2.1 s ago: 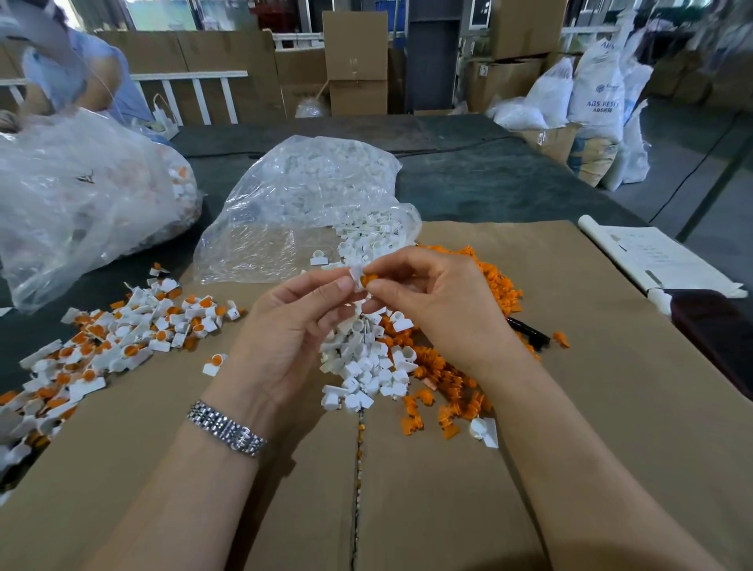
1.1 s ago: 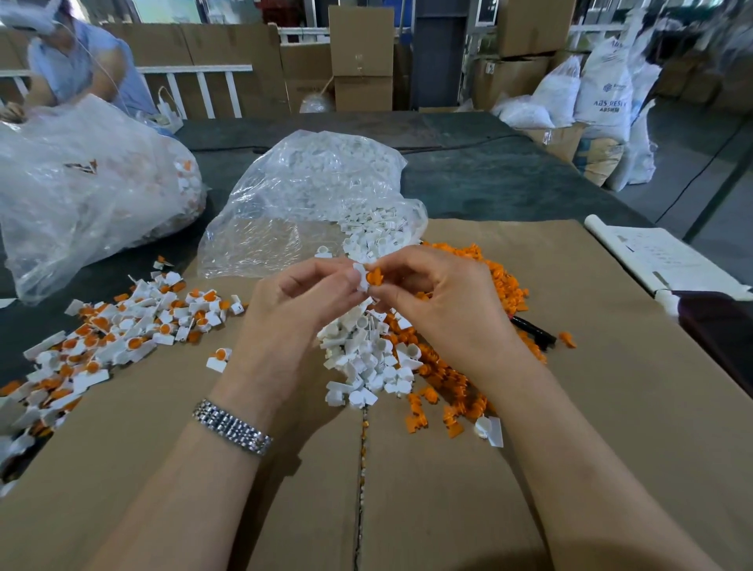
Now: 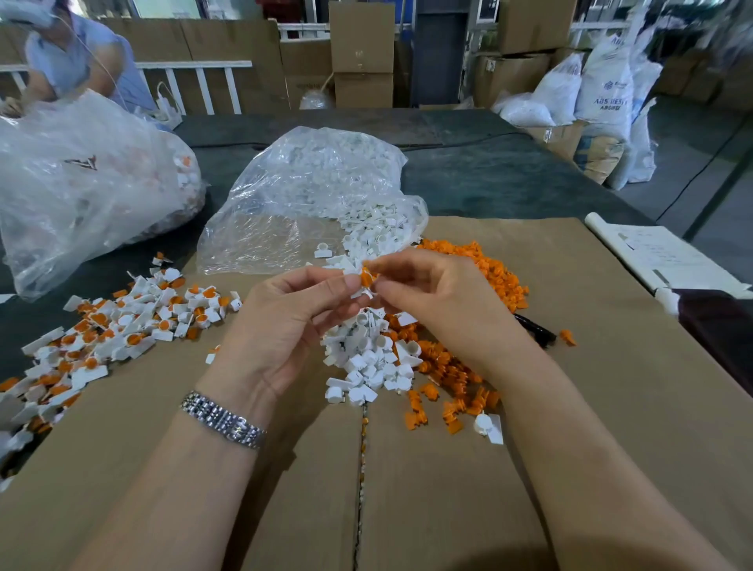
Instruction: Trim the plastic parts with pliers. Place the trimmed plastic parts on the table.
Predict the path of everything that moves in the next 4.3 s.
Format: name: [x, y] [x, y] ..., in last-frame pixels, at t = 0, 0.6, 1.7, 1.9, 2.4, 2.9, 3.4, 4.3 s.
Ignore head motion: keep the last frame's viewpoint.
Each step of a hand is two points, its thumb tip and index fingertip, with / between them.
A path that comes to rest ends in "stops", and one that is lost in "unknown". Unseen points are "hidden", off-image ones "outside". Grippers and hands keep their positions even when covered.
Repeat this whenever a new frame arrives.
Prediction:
pliers with red and black handles: [527, 326] [527, 326] [459, 274] [401, 316] [385, 330] [390, 329] [467, 283] [532, 316]
white plastic part: [361, 287] [367, 283] [333, 267] [331, 266] [331, 266] [338, 272] [339, 277] hidden
orange plastic insert: [367, 278] [373, 274] [344, 266] [339, 262] [343, 268] [345, 268] [348, 276] hidden
left hand: [359, 286]/[354, 281] [363, 285]/[362, 274] [342, 273]/[337, 267] [339, 267]/[331, 264] [341, 274]/[332, 272] [337, 271]/[332, 274] [335, 267]/[336, 271] [302, 323]/[294, 310]
right hand: [382, 284]/[369, 265] [385, 270]/[377, 272] [433, 268]/[432, 284] [394, 315]/[387, 329] [367, 317]/[380, 351] [361, 311]/[372, 346] [445, 290]/[474, 281] [427, 311]/[438, 316]

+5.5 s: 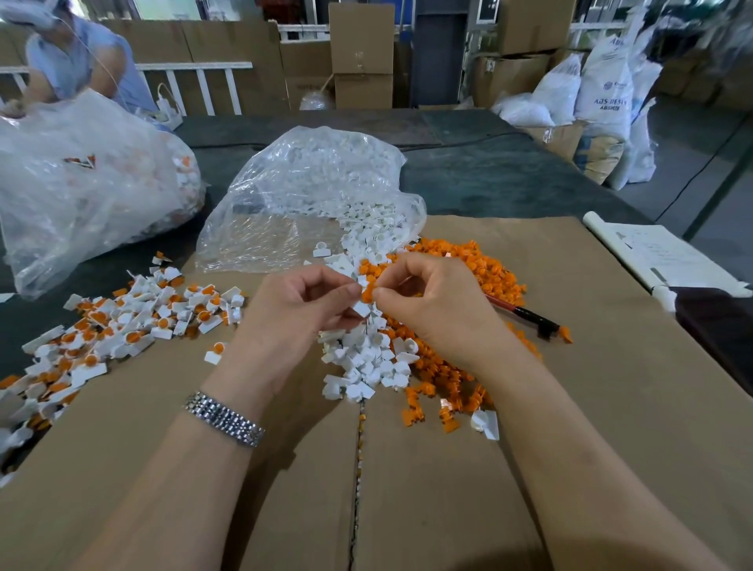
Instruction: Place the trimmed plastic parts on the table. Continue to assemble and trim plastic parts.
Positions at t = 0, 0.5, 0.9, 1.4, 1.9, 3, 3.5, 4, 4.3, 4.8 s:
pliers with red and black handles: [504, 305] [504, 305] [504, 305] [504, 305] [504, 305] [466, 297] [403, 296] [379, 310] [370, 311] [359, 310]
white plastic part: [360, 306] [372, 288] [363, 270] [361, 269] [354, 268] [341, 278] [322, 259] [322, 261] [321, 262] [328, 267]
orange plastic insert: [368, 293] [383, 283] [376, 267] [373, 269] [365, 272] [349, 276] [332, 259] stops
left hand: [359, 287]/[359, 292] [375, 305]/[376, 270] [357, 283]/[365, 260] [357, 283]/[367, 266] [357, 283]/[360, 273] [346, 280]/[342, 274] [334, 264]/[327, 261] [333, 261]/[329, 265] [329, 264]/[329, 268] [327, 258]/[331, 265]
right hand: [373, 291]/[379, 297] [387, 284]/[391, 292] [379, 274]/[375, 259] [374, 280]/[371, 260] [368, 286]/[365, 262] [448, 318]/[480, 311] [391, 299]/[382, 313] [358, 312]/[362, 334] [356, 313]/[356, 341] [350, 314]/[362, 343]

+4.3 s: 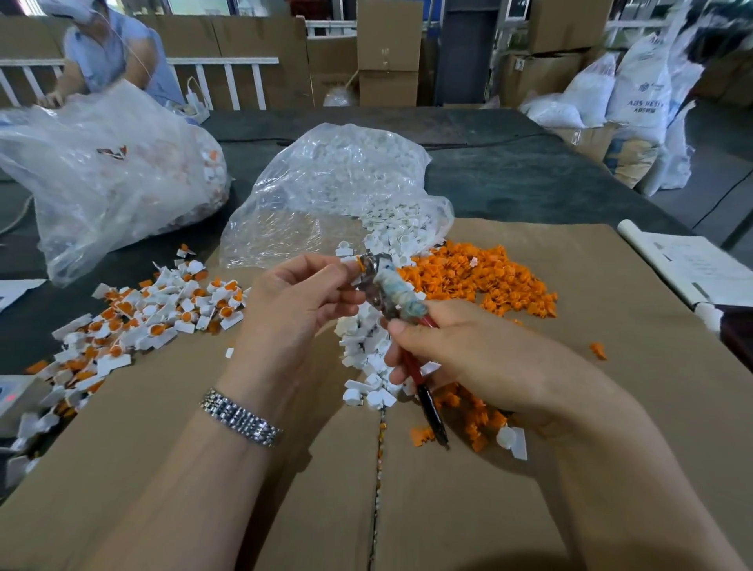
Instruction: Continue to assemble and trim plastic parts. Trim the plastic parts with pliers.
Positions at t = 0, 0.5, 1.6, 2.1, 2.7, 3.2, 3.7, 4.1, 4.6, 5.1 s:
pliers with red and black handles: [416, 325] [410, 327] [516, 289] [595, 330] stops
white plastic part: [353, 265] [360, 270] hidden [208, 353] stops
orange plastic insert: [360, 265] [365, 264] hidden [205, 349] stops
white plastic part: hidden hidden hidden hidden [351, 323] [369, 296] [383, 277] [394, 286] [398, 277] [391, 280]
orange plastic insert: hidden hidden hidden hidden hidden [424, 283] [397, 273] [401, 276] stops
left hand: [357, 266]/[358, 270] [356, 260]/[360, 267] [279, 264]/[282, 277] [342, 339]/[341, 319] [352, 330]/[359, 316] [366, 298]/[366, 280] [381, 301]/[386, 277] [401, 292]/[398, 269] [402, 283]/[401, 269] [381, 283]/[394, 272]
right hand: [385, 319]/[383, 347] [377, 318]/[389, 350] [482, 298]/[515, 293] [434, 316]/[454, 307] [445, 296]/[440, 287] [430, 280]/[425, 278] [412, 273]/[409, 272] [406, 278]/[407, 283] [412, 268]/[413, 280] [405, 290]/[398, 260]

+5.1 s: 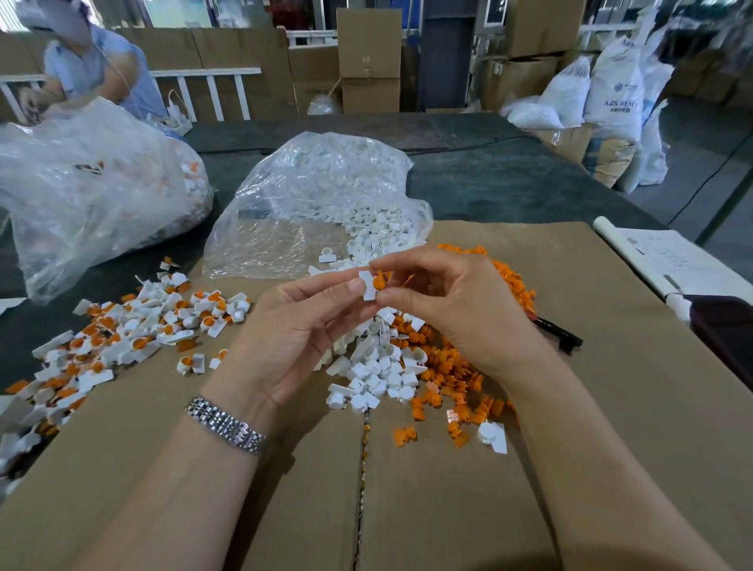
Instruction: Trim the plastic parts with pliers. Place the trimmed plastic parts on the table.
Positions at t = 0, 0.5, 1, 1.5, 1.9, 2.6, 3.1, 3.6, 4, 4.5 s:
pliers with red and black handles: [546, 326] [546, 326] [546, 326] [479, 303] [422, 302] [380, 326] [418, 290] [472, 300] [473, 309] [512, 313]
white plastic part: [367, 285] [365, 285] [357, 287] [341, 283] [328, 270] [329, 270] [322, 269] hidden hidden hidden
orange plastic insert: [379, 280] [375, 283] [365, 288] [349, 281] [338, 266] [339, 267] [329, 268] hidden hidden hidden
white plastic part: hidden hidden hidden hidden hidden hidden hidden hidden [326, 337] [359, 291]
left hand: [357, 288]/[370, 277] [359, 288]/[367, 278] [360, 295]/[356, 287] [349, 282]/[340, 274] [337, 268]/[330, 265] [339, 278]/[330, 277] [318, 263]/[321, 269] [316, 320]/[312, 322] [328, 343]/[323, 328] [349, 294]/[359, 283]
right hand: [381, 294]/[373, 265] [379, 291]/[375, 269] [380, 295]/[383, 263] [463, 314]/[496, 316] [415, 303]/[405, 310] [353, 311]/[376, 350] [398, 275]/[396, 311] [441, 310]/[477, 297] [438, 316]/[459, 293] [432, 361]/[425, 359]

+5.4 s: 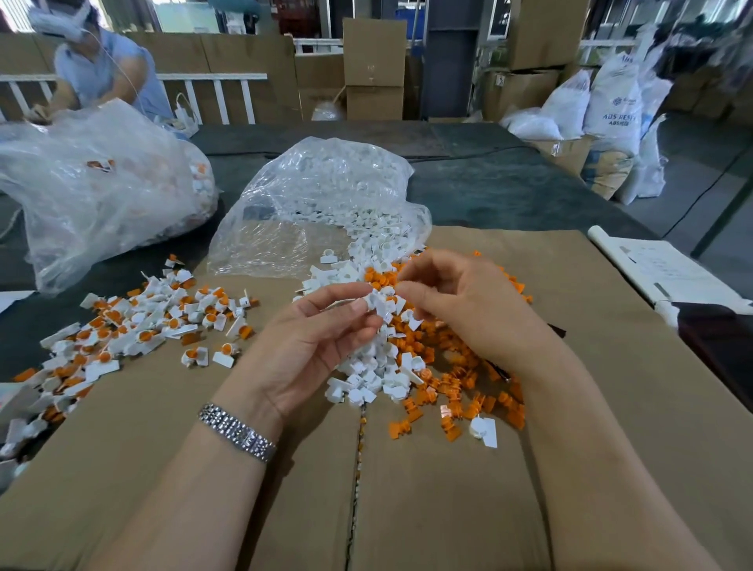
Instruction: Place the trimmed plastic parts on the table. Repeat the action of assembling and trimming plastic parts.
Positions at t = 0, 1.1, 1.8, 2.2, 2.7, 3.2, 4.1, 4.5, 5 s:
white plastic part: [372, 301] [367, 294] [353, 287] [364, 296] [364, 295] [355, 292] [354, 296] [354, 300] [354, 302]
orange plastic insert: [397, 283] [374, 286] [366, 280] [370, 277] [369, 285] [368, 289] [366, 299] [365, 303] [365, 306]
left hand: [364, 310]/[372, 289] [377, 310]/[367, 298] [371, 300]/[362, 270] [367, 302]/[364, 277] [365, 297]/[364, 278] [353, 293]/[359, 284] [360, 306]/[360, 298] [361, 311]/[359, 305] [362, 311]/[359, 305]
right hand: [398, 287]/[398, 285] [379, 289]/[375, 282] [374, 286]/[364, 273] [377, 290]/[375, 283] [373, 285]/[373, 280] [365, 302]/[363, 276] [366, 310]/[367, 294] [365, 315]/[364, 297] [361, 318]/[362, 299]

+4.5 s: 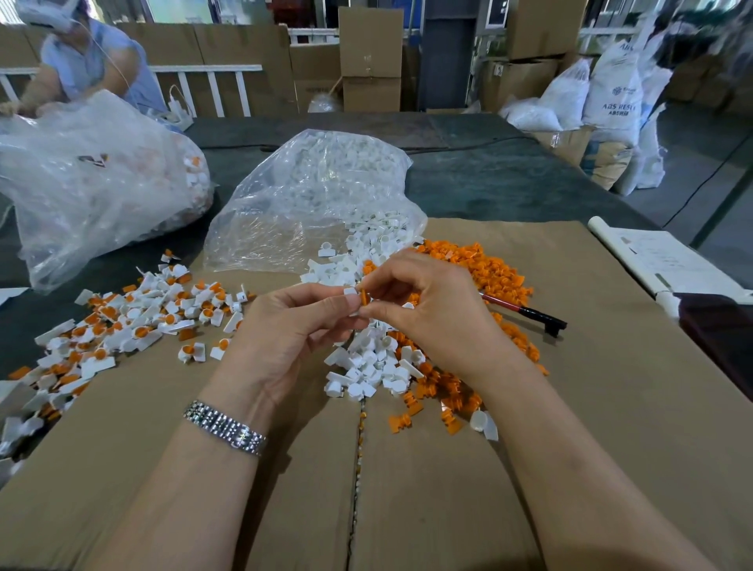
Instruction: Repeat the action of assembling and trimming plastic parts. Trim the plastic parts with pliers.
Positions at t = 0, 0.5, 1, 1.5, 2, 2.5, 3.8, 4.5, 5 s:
pliers with red and black handles: [502, 304] [502, 304] [473, 304] [429, 300] [393, 324] [393, 327] [400, 316] [469, 293] [455, 280]
white plastic part: [352, 294] [352, 296] [344, 290] [322, 273] [326, 277] [329, 282] [309, 277] hidden hidden
orange plastic insert: [364, 297] [363, 300] [352, 290] [331, 274] [336, 277] [337, 280] [316, 272] hidden hidden
left hand: [360, 305]/[357, 299] [360, 305]/[358, 299] [350, 295]/[347, 289] [329, 276]/[322, 272] [335, 281]/[328, 281] [335, 284]/[333, 285] [304, 268]/[306, 276] [275, 298]/[281, 289] [301, 313]/[298, 307]
right hand: [363, 309]/[363, 291] [359, 313]/[360, 293] [445, 313]/[481, 314] [411, 303]/[403, 316] [368, 319]/[383, 353] [361, 321]/[387, 351] [368, 303]/[378, 338] [436, 305]/[469, 282] [422, 348]/[419, 339]

